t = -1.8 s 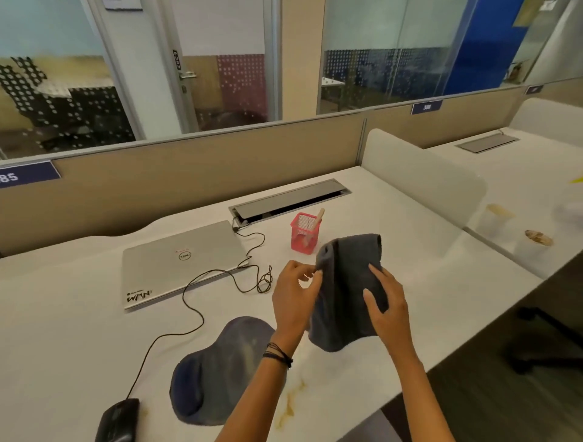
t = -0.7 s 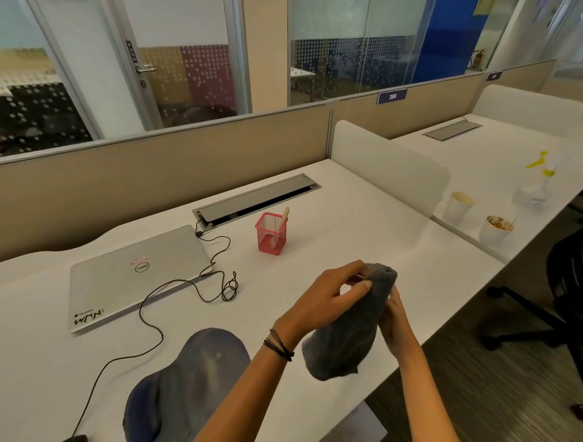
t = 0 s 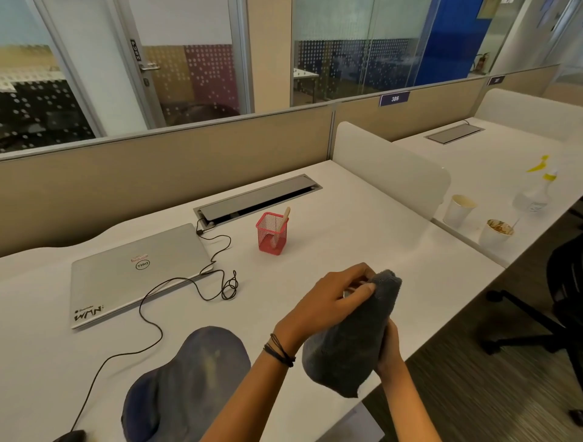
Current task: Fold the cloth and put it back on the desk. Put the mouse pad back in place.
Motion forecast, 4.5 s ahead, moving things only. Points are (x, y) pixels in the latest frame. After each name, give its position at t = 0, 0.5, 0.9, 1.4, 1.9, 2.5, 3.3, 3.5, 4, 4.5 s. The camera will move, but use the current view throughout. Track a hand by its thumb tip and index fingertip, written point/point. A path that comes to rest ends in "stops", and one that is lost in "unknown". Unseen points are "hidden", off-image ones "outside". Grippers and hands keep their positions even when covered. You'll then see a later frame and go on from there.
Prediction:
dark grey cloth: (352, 337) (371, 309) (351, 314) (339, 316) (346, 315) stops
blue-grey mouse pad with wrist rest: (187, 388) (187, 388) (187, 388) (187, 388) (187, 388) (187, 388) (191, 392) (190, 392) (181, 382) (154, 326)
left hand: (372, 277)/(380, 279) (324, 279)/(329, 283) (303, 292)/(306, 297) (297, 301)/(282, 286) (261, 317)/(254, 300) (212, 342)/(213, 322) (162, 415)/(142, 377) (162, 414)/(140, 374) (162, 422)/(134, 372) (105, 347)/(91, 328)
right hand: (374, 309)/(355, 307) (401, 288)/(401, 277) (370, 281)/(376, 275) (353, 281)/(357, 267) (329, 313)/(330, 297) (319, 316)/(318, 309) (233, 348)/(240, 329) (229, 347)/(237, 343) (212, 339)/(206, 325) (198, 291)/(202, 278)

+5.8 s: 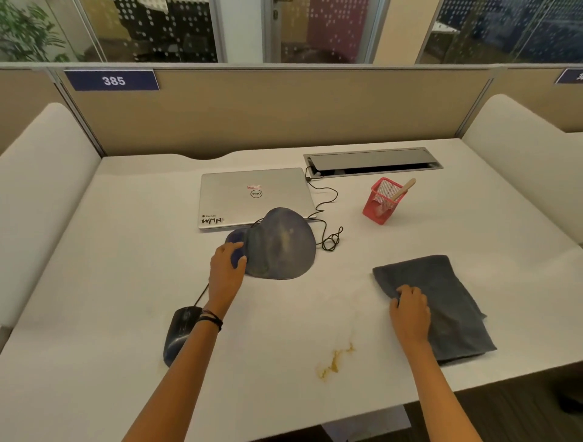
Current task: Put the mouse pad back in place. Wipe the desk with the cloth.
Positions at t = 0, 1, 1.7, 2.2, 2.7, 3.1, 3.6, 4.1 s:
dark grey cloth: (436, 307) (405, 291) (377, 285) (280, 305) (233, 317) (276, 330) (390, 338) (480, 377)
black wired mouse: (180, 334) (188, 326) (179, 319) (171, 314) (168, 309) (180, 317) (185, 327) (182, 333)
left hand: (242, 257)/(239, 245) (203, 336)/(173, 308) (192, 328)/(154, 302) (181, 313)/(138, 291) (177, 310)/(135, 289) (193, 328)/(158, 300) (214, 326)/(190, 300) (308, 311)/(299, 283)
right hand: (397, 301)/(400, 294) (400, 289)/(425, 277) (345, 292)/(350, 264) (270, 315)/(243, 298) (212, 345)/(183, 344) (270, 357)/(247, 365) (377, 363)/(357, 358) (493, 391)/(485, 380)

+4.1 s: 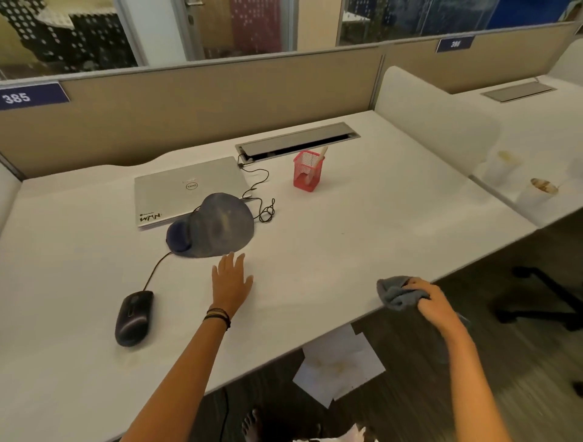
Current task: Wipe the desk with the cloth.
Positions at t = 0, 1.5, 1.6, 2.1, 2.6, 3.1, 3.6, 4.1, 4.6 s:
dark grey cloth: (405, 294) (360, 247) (366, 254) (406, 315) (399, 297) (402, 316) (404, 259) (375, 226) (384, 224)
left hand: (251, 273)/(240, 252) (237, 246)/(233, 245) (240, 244)/(234, 247) (245, 246)/(234, 246) (245, 247)/(234, 244) (240, 251)/(229, 242) (245, 255)/(235, 246) (377, 214)/(363, 212) (384, 188)/(380, 193)
right hand: (404, 295)/(396, 288) (337, 250)/(325, 242) (345, 258)/(330, 251) (394, 315)/(382, 310) (397, 296)/(408, 281) (407, 309)/(409, 295) (405, 246)/(407, 239) (372, 222)/(382, 213) (367, 220)/(392, 207)

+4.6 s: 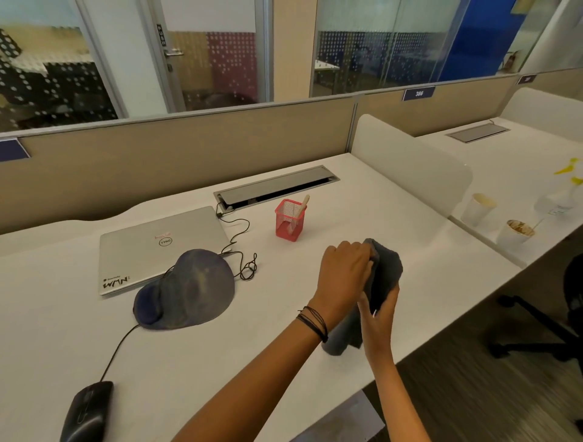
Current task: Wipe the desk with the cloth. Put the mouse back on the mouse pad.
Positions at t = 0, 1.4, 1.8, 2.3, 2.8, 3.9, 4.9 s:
dark grey cloth: (375, 287) (378, 313) (363, 306) (361, 301) stops
blue-grey mouse pad with wrist rest: (186, 292) (186, 292) (186, 292) (186, 292) (189, 291) (184, 283) (201, 369)
left hand: (373, 253)/(369, 256) (333, 277)/(329, 272) (321, 275)/(321, 266) (260, 289)/(262, 282) (159, 320)/(155, 312) (137, 329)/(126, 327) (140, 390)/(130, 380)
right hand: (358, 288)/(382, 268) (385, 271)/(388, 265) (373, 264)/(386, 248) (337, 272)/(328, 265) (254, 282)/(251, 279) (226, 282)/(223, 274) (243, 356)/(236, 343)

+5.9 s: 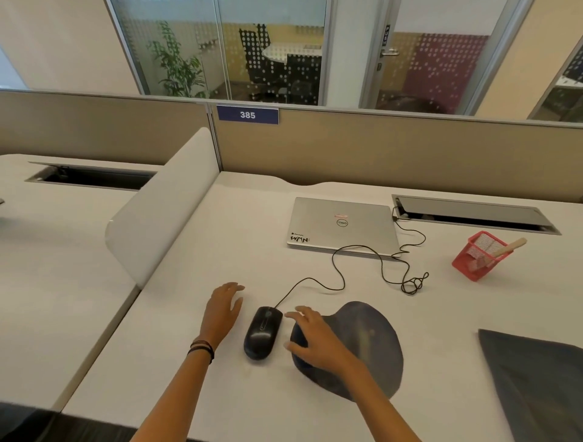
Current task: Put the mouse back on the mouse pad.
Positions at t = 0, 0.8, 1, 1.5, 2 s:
black wired mouse: (262, 333) (258, 331) (267, 325) (321, 333) (338, 343)
right hand: (283, 342)/(284, 312) (248, 360)/(251, 307) (258, 351)/(260, 298) (309, 358)/(314, 305) (333, 372)/(324, 319)

